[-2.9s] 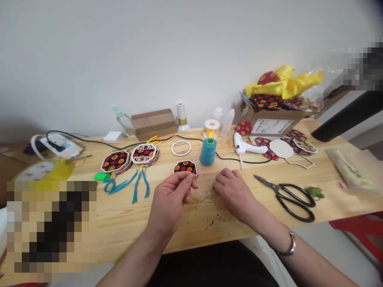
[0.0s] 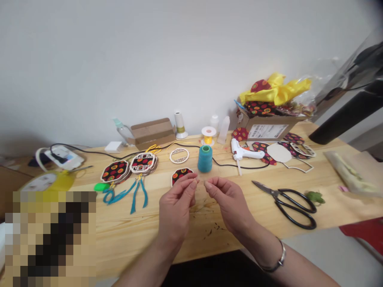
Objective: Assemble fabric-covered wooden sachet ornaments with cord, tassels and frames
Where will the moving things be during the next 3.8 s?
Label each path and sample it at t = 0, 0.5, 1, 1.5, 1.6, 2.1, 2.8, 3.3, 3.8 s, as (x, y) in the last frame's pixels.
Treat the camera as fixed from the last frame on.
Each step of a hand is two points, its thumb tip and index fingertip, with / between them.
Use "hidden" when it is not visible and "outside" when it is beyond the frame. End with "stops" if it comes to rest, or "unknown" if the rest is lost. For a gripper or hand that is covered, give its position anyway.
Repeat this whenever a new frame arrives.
thin gold thread: (200, 183) (207, 182) (217, 179) (213, 175) (212, 175) (211, 179) (215, 178) (215, 180) (207, 196)
left hand: (196, 183)/(198, 179) (206, 181)/(207, 177) (218, 177)/(214, 174) (212, 168)/(211, 167) (211, 168)/(211, 168) (210, 172)/(211, 173) (214, 178)/(215, 183) (208, 178)/(207, 182) (201, 181)/(202, 183)
right hand: (204, 184)/(204, 187) (207, 183)/(205, 188) (217, 180)/(214, 186) (219, 179)/(206, 174) (217, 181)/(205, 175) (215, 180)/(213, 171) (220, 172)/(217, 181) (229, 175)/(225, 177) (228, 201)/(227, 204)

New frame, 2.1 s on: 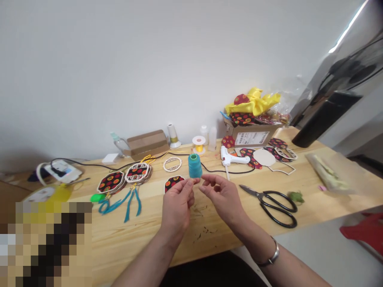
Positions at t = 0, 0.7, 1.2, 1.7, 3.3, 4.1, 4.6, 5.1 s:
thin gold thread: (197, 184) (200, 183) (202, 185) (193, 200) (183, 185) (190, 191) stops
left hand: (195, 178)/(198, 179) (199, 184)/(201, 188) (193, 183)/(194, 187) (188, 186)/(189, 188) (172, 181)/(178, 183) (191, 186)/(195, 186) (192, 188)/(194, 185) (193, 189)/(196, 188)
right hand: (201, 185)/(200, 177) (205, 178)/(203, 186) (214, 180)/(212, 182) (216, 205)/(215, 208) (217, 146)/(220, 153) (193, 187)/(202, 184) stops

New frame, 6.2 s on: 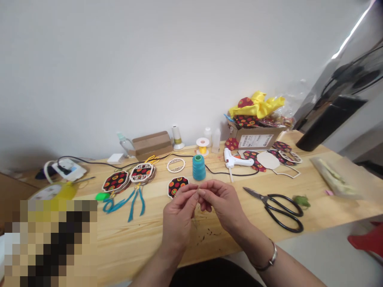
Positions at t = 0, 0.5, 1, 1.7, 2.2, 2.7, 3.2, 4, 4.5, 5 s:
thin gold thread: (198, 192) (199, 190) (200, 192) (199, 193) (200, 194) (199, 196) (200, 197) (206, 190) (206, 193) (197, 216)
left hand: (199, 194)/(200, 191) (199, 194)/(201, 191) (201, 193)/(204, 191) (200, 194)/(203, 197) (198, 193)/(201, 195) (199, 196)/(201, 199) (199, 196)/(202, 203) (198, 196)/(201, 202) (195, 198)/(197, 203) (205, 202)/(207, 209)
right hand: (198, 190)/(198, 192) (199, 189)/(200, 192) (201, 189)/(203, 191) (199, 190)/(200, 194) (207, 181)/(198, 188) (200, 192)/(197, 193) (200, 193)/(201, 196) (218, 177)/(221, 184) (221, 171)/(222, 177) (203, 247)/(196, 256)

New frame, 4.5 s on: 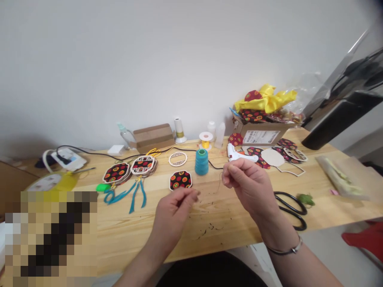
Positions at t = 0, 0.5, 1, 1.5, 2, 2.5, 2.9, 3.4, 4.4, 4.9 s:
black-handled scissors: (281, 203) (281, 203) (281, 203) (281, 203) (281, 203) (281, 203) (281, 203) (276, 202) (239, 226) (231, 222)
thin gold thread: (211, 188) (200, 211) (197, 213) (199, 209) (200, 206) (202, 206) (199, 214) (196, 215) stops
left hand: (198, 193)/(200, 197) (209, 198)/(210, 204) (198, 189)/(201, 193) (200, 191)/(203, 197) (204, 200)/(205, 217) (204, 196)/(208, 200) (200, 195)/(203, 201) (197, 191)/(201, 195) (192, 190)/(196, 192) (197, 195)/(202, 195)
right hand: (228, 166)/(229, 172) (206, 242)/(199, 251) outside (222, 187)/(215, 190) (199, 197)/(199, 195) (202, 191)/(207, 197) (231, 186)/(228, 189) (284, 206)/(274, 197) (227, 234)/(232, 238) (219, 225)/(226, 235)

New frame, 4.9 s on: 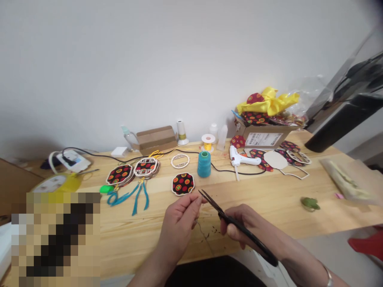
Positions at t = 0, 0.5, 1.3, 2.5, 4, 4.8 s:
black-handled scissors: (236, 226) (233, 223) (256, 248) (283, 207) stops
thin gold thread: (199, 215) (200, 219) (193, 216) (201, 220) (192, 225) (191, 214)
left hand: (201, 197)/(206, 197) (202, 199)/(208, 198) (189, 190)/(193, 191) (179, 193)/(204, 186) (186, 203)/(187, 205) (185, 202)/(189, 206)
right hand: (224, 228)/(230, 239) (218, 232)/(237, 234) (256, 261)/(258, 255) (222, 205)/(217, 189) (205, 212)/(208, 216) (214, 174)/(215, 178)

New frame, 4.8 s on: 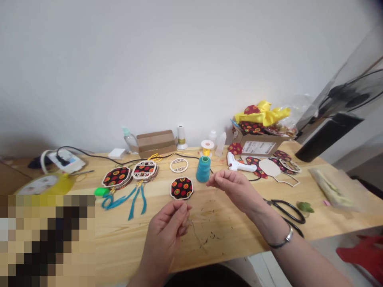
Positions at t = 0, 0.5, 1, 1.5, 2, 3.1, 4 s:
thin gold thread: (192, 217) (190, 216) (192, 217) (202, 217) (204, 210) (206, 203) (206, 206)
left hand: (187, 205)/(190, 209) (189, 206)/(192, 210) (190, 200)/(193, 204) (200, 202)/(204, 202) (198, 198)/(201, 200) (205, 203)/(208, 211) (207, 204)/(211, 210)
right hand: (215, 177)/(215, 182) (214, 70)/(220, 76) (233, 134)/(229, 142) (213, 197)/(208, 202) (213, 199)/(207, 198) (207, 198)/(204, 199) (208, 203)/(210, 208)

